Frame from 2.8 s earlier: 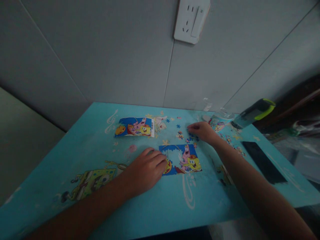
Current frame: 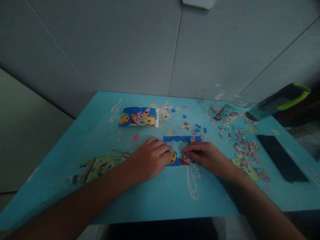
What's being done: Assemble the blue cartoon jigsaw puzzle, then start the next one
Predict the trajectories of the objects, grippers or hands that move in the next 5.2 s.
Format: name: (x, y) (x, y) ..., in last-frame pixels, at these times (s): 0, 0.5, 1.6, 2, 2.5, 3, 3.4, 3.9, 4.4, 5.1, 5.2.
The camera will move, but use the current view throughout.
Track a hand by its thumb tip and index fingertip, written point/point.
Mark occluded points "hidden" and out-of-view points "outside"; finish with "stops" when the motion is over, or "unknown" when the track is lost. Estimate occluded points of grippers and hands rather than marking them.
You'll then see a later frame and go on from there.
small multicolored puzzle piece: (182, 153) (181, 153) (186, 153) (192, 143) (190, 129) (180, 126) stops
small pink and blue puzzle piece: hidden hidden hidden hidden hidden hidden (188, 127) (193, 135) (194, 141) (191, 146) (191, 146)
right hand: (187, 153)/(182, 154) (186, 154)/(181, 154) (190, 155)/(187, 156) (195, 144)/(192, 145) (193, 129)/(191, 127) (188, 129)/(187, 128) (189, 130)/(187, 129) (196, 137)/(191, 132) (196, 142)/(196, 143) (194, 146)/(192, 143) (194, 146)/(192, 143)

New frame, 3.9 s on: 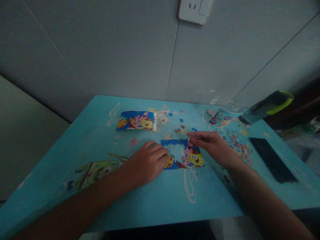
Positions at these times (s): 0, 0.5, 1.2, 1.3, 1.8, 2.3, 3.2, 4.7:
small pink and blue puzzle piece: (190, 138) (191, 144) (188, 149) (188, 149) (186, 150) (185, 155) (181, 159) (185, 150)
right hand: (192, 140)/(187, 136) (192, 145)/(192, 146) (191, 149)/(189, 146) (191, 149)/(189, 146) (189, 151)/(183, 144) (187, 156)/(185, 155) (184, 159)/(182, 160) (188, 152)/(185, 153)

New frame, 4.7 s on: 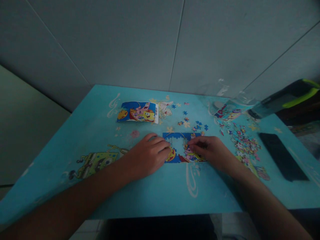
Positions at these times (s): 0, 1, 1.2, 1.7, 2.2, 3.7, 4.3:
small pink and blue puzzle piece: (187, 145) (189, 141) (191, 140) (187, 144) (186, 146) (187, 147) (194, 136)
right hand: (191, 147)/(188, 147) (193, 143)/(190, 141) (194, 142)/(192, 138) (191, 145)/(188, 145) (190, 149)/(187, 147) (190, 149)/(189, 149) (199, 138)/(197, 137)

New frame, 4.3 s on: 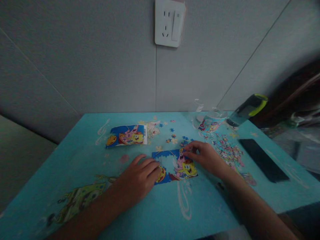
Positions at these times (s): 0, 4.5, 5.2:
right hand: (186, 153)/(185, 152) (191, 145)/(189, 145) (192, 144)/(188, 144)

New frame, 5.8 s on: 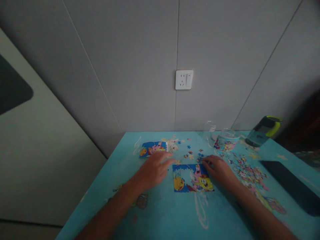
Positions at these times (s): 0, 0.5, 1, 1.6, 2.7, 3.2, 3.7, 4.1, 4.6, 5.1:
cartoon reference picture card: (154, 149) (154, 149) (154, 149) (155, 150) (154, 150) (156, 157) stops
left hand: (167, 170)/(176, 166) (154, 161)/(158, 156) (160, 166)/(164, 159) (152, 158)/(155, 154) (149, 154)/(150, 152) (152, 166)/(156, 161) (156, 168)/(161, 164) (162, 173)/(167, 172) (163, 175)/(168, 175) (164, 177)/(169, 176)
right hand: (205, 164)/(202, 163) (206, 162)/(204, 160) (206, 163)/(205, 164) (206, 163)/(205, 164) (206, 164)/(205, 164) (210, 161)/(208, 161) (218, 159)/(215, 156) (213, 161)/(210, 158) (211, 162)/(210, 158) (210, 162)/(209, 158)

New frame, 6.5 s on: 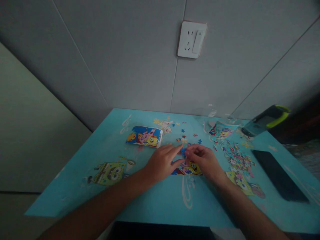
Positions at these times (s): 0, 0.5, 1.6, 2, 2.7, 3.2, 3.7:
small blue puzzle piece: (185, 152) (184, 152) (177, 159) (178, 159) (178, 157) (178, 155) (185, 151)
left hand: (184, 161)/(184, 146) (174, 163)/(181, 152) (169, 155)/(168, 155) (164, 148)/(164, 148) (175, 159)/(174, 158) (173, 155)/(175, 157) (164, 147)/(164, 150)
right hand: (186, 153)/(186, 151) (187, 153)/(185, 151) (179, 162)/(177, 159) (179, 161)/(178, 161) (181, 156)/(181, 160) (180, 157)/(181, 161) (187, 153)/(186, 154)

